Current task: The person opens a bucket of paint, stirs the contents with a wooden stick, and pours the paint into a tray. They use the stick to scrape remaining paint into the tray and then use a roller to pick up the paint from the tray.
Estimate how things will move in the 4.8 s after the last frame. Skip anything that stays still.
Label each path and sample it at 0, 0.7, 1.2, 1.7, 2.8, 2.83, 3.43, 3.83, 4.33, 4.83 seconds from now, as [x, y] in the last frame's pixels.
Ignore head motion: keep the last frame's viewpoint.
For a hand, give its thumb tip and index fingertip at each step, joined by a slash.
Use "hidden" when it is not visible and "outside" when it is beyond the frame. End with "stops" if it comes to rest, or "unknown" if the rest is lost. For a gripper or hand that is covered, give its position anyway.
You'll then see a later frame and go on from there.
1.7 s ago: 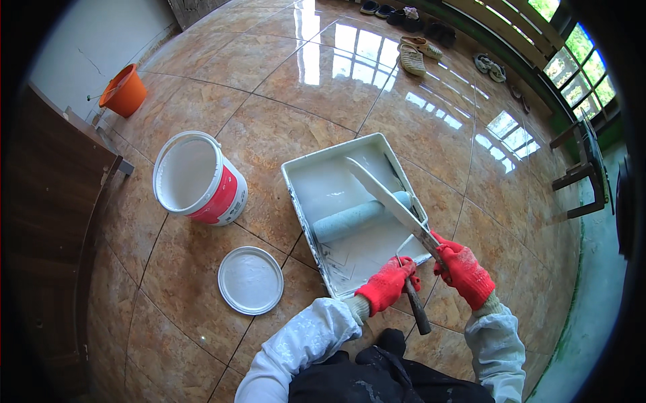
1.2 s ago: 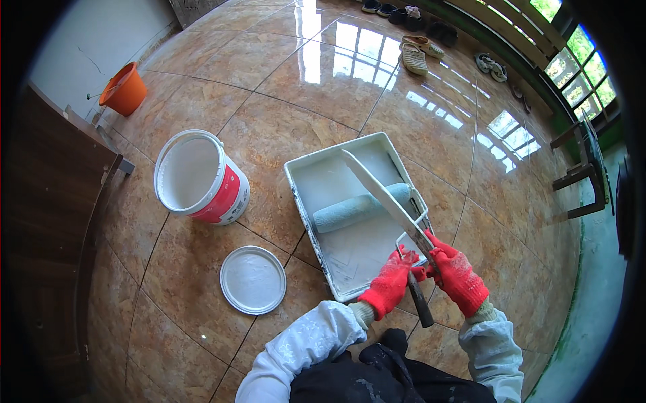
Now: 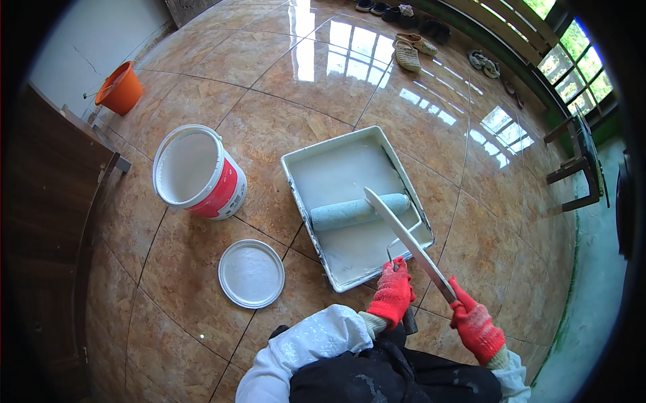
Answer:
paint roller with light blue sleeve: [358, 212] [354, 214] [358, 211] [358, 212] [358, 209] [358, 209] [355, 198] [349, 185] [353, 193] [359, 208]
long flat paint-coated stirring stick: [411, 243] [390, 210] [427, 253] [400, 221] [422, 250] [419, 241] [429, 231] [407, 203] [411, 218] [403, 234]
left hand: [404, 261]/[403, 262] [401, 266]/[400, 263] [403, 261]/[401, 259] [402, 265]/[401, 263] [402, 264]/[400, 261] [402, 264]/[400, 260] [398, 254]/[397, 251] [392, 236]/[390, 235] [396, 247]/[395, 244] [406, 261]/[403, 258]
right hand: [458, 306]/[454, 280] [427, 273]/[435, 245] [469, 330]/[479, 295] [439, 288]/[431, 275] [468, 311]/[458, 301] [469, 308]/[462, 289] [475, 305]/[477, 273] [461, 272]/[457, 240] [460, 282]/[458, 252] [466, 299]/[460, 264]

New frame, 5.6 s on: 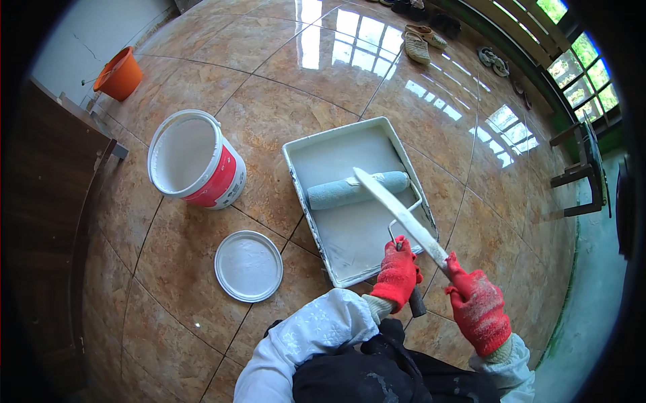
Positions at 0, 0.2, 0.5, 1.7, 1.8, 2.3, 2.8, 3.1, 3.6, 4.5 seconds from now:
paint roller with light blue sleeve: [357, 189] [355, 187] [354, 181] [349, 173] [351, 175] [358, 194] [357, 192] [356, 190] [356, 189] [350, 172]
long flat paint-coated stirring stick: [406, 217] [405, 210] [403, 198] [393, 161] [398, 161] [415, 195] [391, 219] [394, 218] [389, 213] [386, 188]
left hand: [405, 237]/[407, 243] [403, 233]/[405, 240] [402, 223]/[404, 235] [398, 213]/[401, 222] [400, 217]/[402, 225] [408, 242]/[406, 242] [408, 241]/[406, 241] [409, 240]/[408, 246] [405, 236]/[405, 240] [399, 211]/[401, 220]
right hand: [454, 293]/[452, 259] [453, 283]/[450, 249] [455, 265]/[449, 230] [451, 170]/[446, 168] [451, 172]/[445, 169] [474, 238]/[464, 208] [456, 286]/[448, 251] [453, 294]/[452, 258] [445, 283]/[440, 245] [442, 238]/[433, 208]

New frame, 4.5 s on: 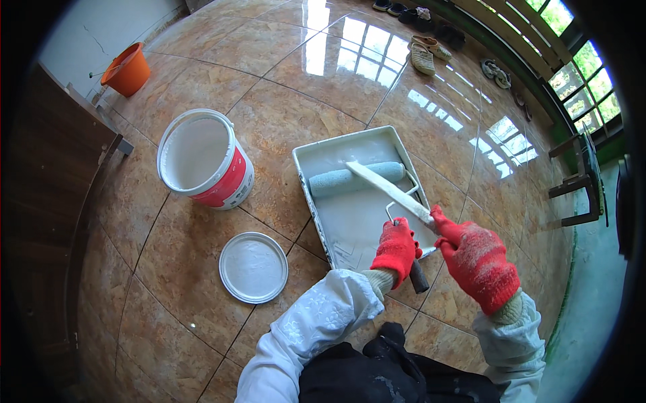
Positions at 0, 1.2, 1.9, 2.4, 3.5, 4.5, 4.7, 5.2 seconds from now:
long flat paint-coated stirring stick: [395, 193] [410, 194] [387, 189] [391, 185] [400, 194] [393, 182] [392, 182] [399, 194]
left hand: [403, 217]/[405, 226] [410, 231]/[411, 241] [401, 212]/[404, 221] [400, 212]/[403, 221] [402, 215]/[405, 226] [399, 202]/[402, 212] [398, 205]/[402, 213] [403, 220]/[406, 231]
right hand: [446, 243]/[438, 214] [462, 240]/[453, 212] [444, 227]/[433, 200] [443, 225]/[435, 202] [455, 244]/[448, 215] [439, 224]/[432, 197] [439, 225]/[433, 196] [449, 243]/[444, 214]

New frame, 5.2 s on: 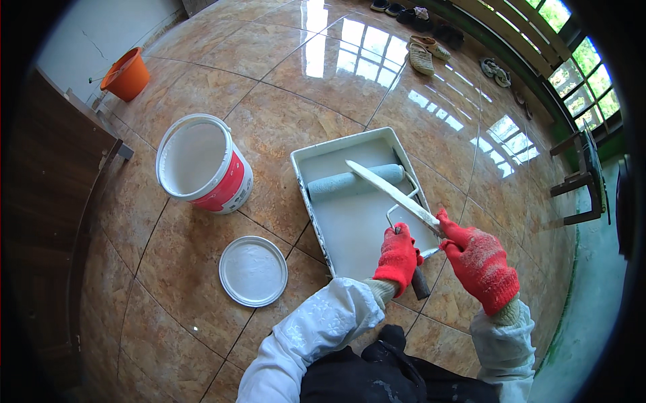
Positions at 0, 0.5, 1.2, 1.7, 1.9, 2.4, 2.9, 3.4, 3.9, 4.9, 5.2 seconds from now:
paint roller with light blue sleeve: [355, 182] [364, 206] [371, 226] [369, 223] [370, 221] [371, 216] stops
long flat paint-coated stirring stick: [398, 196] [408, 203] [410, 214] [396, 218] [409, 205] [410, 211] [400, 212] [393, 205] [410, 191] [408, 210] [412, 189]
left hand: [403, 222]/[406, 233] [413, 254]/[413, 255] [418, 282]/[413, 278] [409, 295]/[394, 278] [399, 300]/[392, 280] [322, 231]/[295, 220] [320, 235]/[306, 223] stops
right hand: [448, 246]/[443, 216] [455, 251]/[451, 224] [451, 267]/[447, 238] [438, 273]/[433, 242] [441, 258]/[442, 229] [446, 264]/[444, 236] [440, 266]/[435, 237] [435, 260]/[430, 231] [442, 243]/[439, 215] [448, 262]/[445, 232] [446, 238]/[444, 211]

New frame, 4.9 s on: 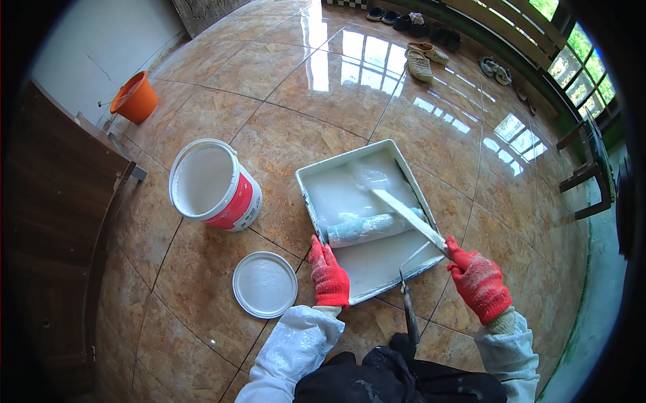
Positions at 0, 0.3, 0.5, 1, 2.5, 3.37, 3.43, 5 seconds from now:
long flat paint-coated stirring stick: [413, 220] [416, 199] [395, 216] [415, 197] [364, 223] [355, 219] [354, 220] [398, 227]
right hand: [454, 269]/[450, 240] [452, 246]/[449, 218] [438, 262]/[430, 235] [451, 246]/[446, 218] [410, 267]/[399, 237] [404, 264]/[392, 234] [404, 267]/[392, 237] [442, 270]/[435, 241]

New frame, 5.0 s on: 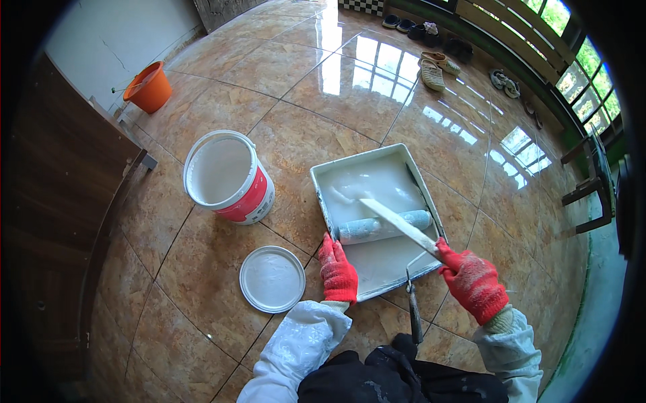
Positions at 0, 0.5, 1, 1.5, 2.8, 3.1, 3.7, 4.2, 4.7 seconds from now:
long flat paint-coated stirring stick: [406, 228] [412, 204] [420, 220] [406, 206] [413, 226] [427, 203] [415, 223] [390, 214] [408, 209]
right hand: [447, 271]/[441, 242] [447, 251]/[441, 223] [460, 266]/[454, 238] [445, 255]/[438, 227] [455, 272]/[450, 243] [458, 248]/[456, 220] [456, 269]/[451, 240] [434, 259]/[426, 231] [447, 253]/[441, 225]

